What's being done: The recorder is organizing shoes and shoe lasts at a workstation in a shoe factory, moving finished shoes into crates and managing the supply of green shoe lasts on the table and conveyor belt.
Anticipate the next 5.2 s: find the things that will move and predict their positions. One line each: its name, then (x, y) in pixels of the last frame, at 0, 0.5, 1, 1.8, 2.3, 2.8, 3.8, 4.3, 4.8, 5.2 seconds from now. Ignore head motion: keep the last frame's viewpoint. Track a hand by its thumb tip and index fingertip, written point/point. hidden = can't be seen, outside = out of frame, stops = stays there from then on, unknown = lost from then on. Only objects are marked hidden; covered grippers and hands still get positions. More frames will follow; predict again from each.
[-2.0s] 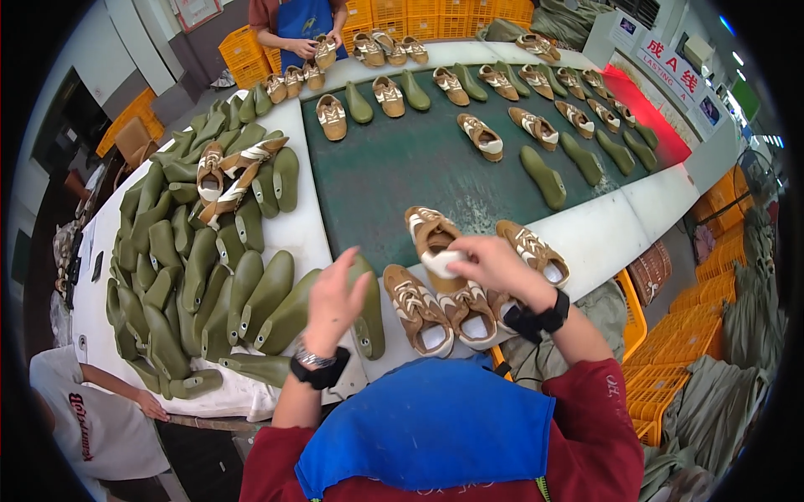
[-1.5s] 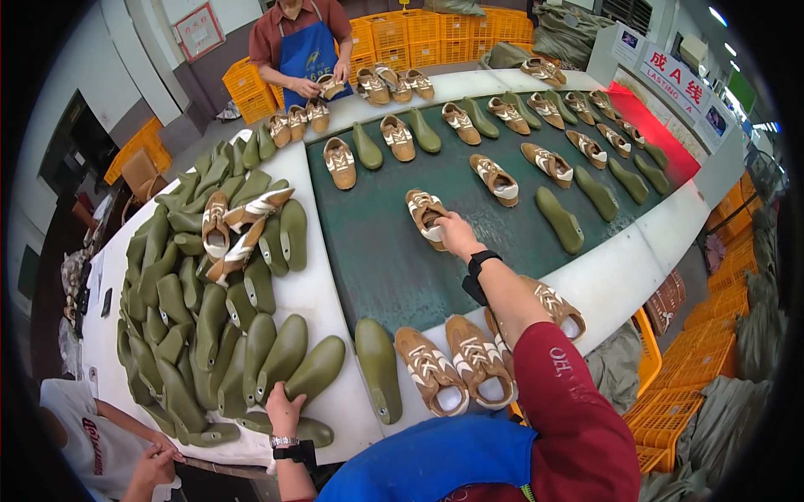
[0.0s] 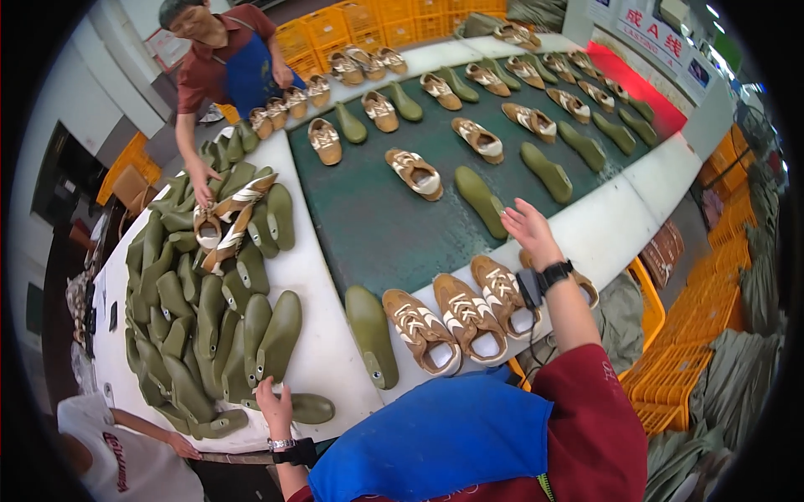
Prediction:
tan sneaker with white stripes: (572, 282) (572, 282) (572, 282) (572, 282) (572, 282) (548, 276) (464, 313) (374, 286) (376, 200) (376, 200)
green shoe last: (301, 408) (282, 421) (293, 404) (371, 235) (397, 221) (425, 207) stops
green shoe last: (371, 335) (371, 335) (371, 335) (371, 335) (371, 335) (371, 335) (371, 335) (371, 335) (359, 341) (341, 284)
left hand: (288, 391)/(272, 380) (284, 405)/(253, 387) (287, 419)/(272, 418) (380, 248)/(366, 257) (409, 233)/(399, 246) (449, 239)/(446, 221) (411, 256)/(403, 226) (323, 285)/(316, 272) (386, 373)/(367, 340) (354, 289)/(344, 273)
right hand: (516, 206)/(513, 203) (569, 279)/(576, 260) (560, 276)/(569, 260) (556, 289)/(570, 269) (553, 290)/(568, 269) (562, 285)/(571, 265) (495, 323)/(464, 326) (436, 282)/(423, 273) (398, 247)/(386, 235) (519, 285)/(512, 272)

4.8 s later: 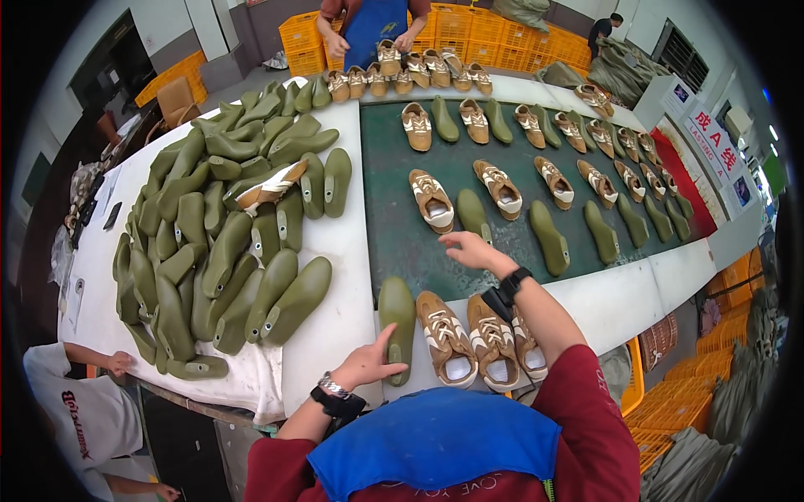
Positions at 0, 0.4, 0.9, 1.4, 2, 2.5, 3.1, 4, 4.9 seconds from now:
tan sneaker with white stripes: (446, 339) (446, 339) (446, 339) (450, 321) (458, 316) (448, 295) (374, 205) (382, 210) (382, 210)
green shoe last: (396, 328) (390, 267) (408, 259) stops
left hand: (403, 366)/(392, 329) (394, 276)/(388, 258) (419, 324)/(412, 291) (431, 331)/(435, 306) (430, 313)/(441, 297) (411, 322)/(408, 293) (372, 236)/(363, 224) (355, 371)/(349, 351) (348, 467)/(347, 453)
right hand: (453, 252)/(445, 237) (552, 325)/(550, 311) (468, 362)/(468, 340) (466, 327)/(470, 324) (478, 340)/(485, 310) (465, 307)/(471, 281) (529, 331)/(528, 319) (491, 364)/(485, 354) (407, 412)/(399, 409)

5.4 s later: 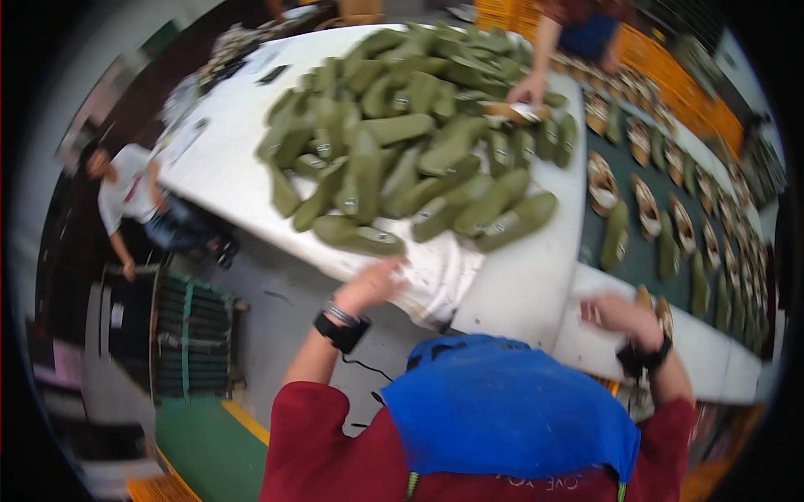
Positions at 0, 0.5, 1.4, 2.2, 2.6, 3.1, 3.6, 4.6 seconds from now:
green shoe last: (516, 221) (522, 220) (570, 247) stops
green shoe last: (492, 203) (494, 205) (543, 237) stops
green shoe last: (450, 208) (459, 206) (517, 224) (516, 234) stops
green shoe last: (358, 236) (358, 236) (358, 236) (386, 258) (456, 244) (467, 232) stops
green shoe last: (363, 176) (363, 176) (363, 176) (363, 176) (363, 176) (376, 236) (462, 208) (578, 295)
left hand: (406, 284)/(405, 263) (444, 223)/(440, 197) (525, 261)/(509, 231) (402, 252)/(378, 241) (463, 254)/(456, 233) (384, 240)/(356, 235) (463, 200)/(456, 180) (590, 384)/(604, 370)
right hand: (584, 320)/(578, 313) (485, 224)/(497, 206) (533, 252)/(544, 227) (543, 248)/(554, 222) (536, 246)/(547, 220) (538, 245)/(549, 220) (537, 248)/(554, 224) (632, 391)/(634, 386)

